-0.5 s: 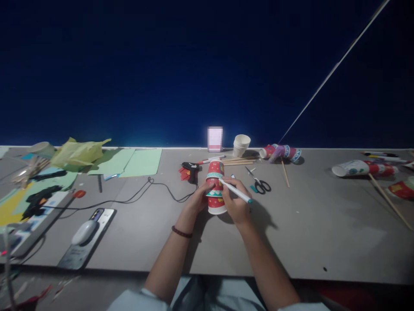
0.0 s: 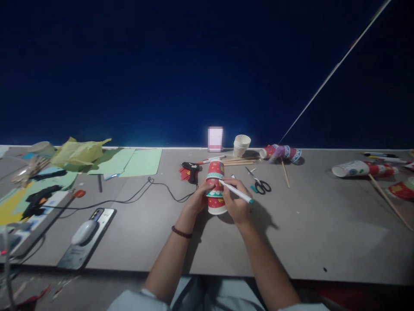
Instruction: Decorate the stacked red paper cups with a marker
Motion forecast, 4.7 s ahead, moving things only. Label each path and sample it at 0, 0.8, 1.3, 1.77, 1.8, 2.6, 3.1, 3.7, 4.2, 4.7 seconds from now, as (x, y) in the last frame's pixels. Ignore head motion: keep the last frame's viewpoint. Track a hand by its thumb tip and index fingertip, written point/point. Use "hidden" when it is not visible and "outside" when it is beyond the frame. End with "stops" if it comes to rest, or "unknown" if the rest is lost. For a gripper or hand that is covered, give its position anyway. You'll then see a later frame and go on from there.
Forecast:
white marker with teal cap: (237, 192) (238, 191) (239, 192) (239, 191) (239, 191) (239, 191) (239, 190) (238, 188) (236, 185) (238, 182)

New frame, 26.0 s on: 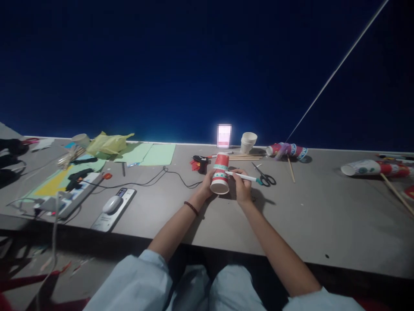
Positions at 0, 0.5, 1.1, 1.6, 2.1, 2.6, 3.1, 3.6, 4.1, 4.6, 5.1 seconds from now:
left hand: (217, 169)/(224, 170) (219, 171)/(227, 172) (224, 179)/(226, 171) (225, 180)/(227, 172) (225, 180)/(227, 171) (225, 180)/(228, 171) (225, 180)/(227, 172) (224, 180)/(227, 171) (224, 180)/(227, 171) (224, 177)/(228, 170) (224, 176)/(231, 173)

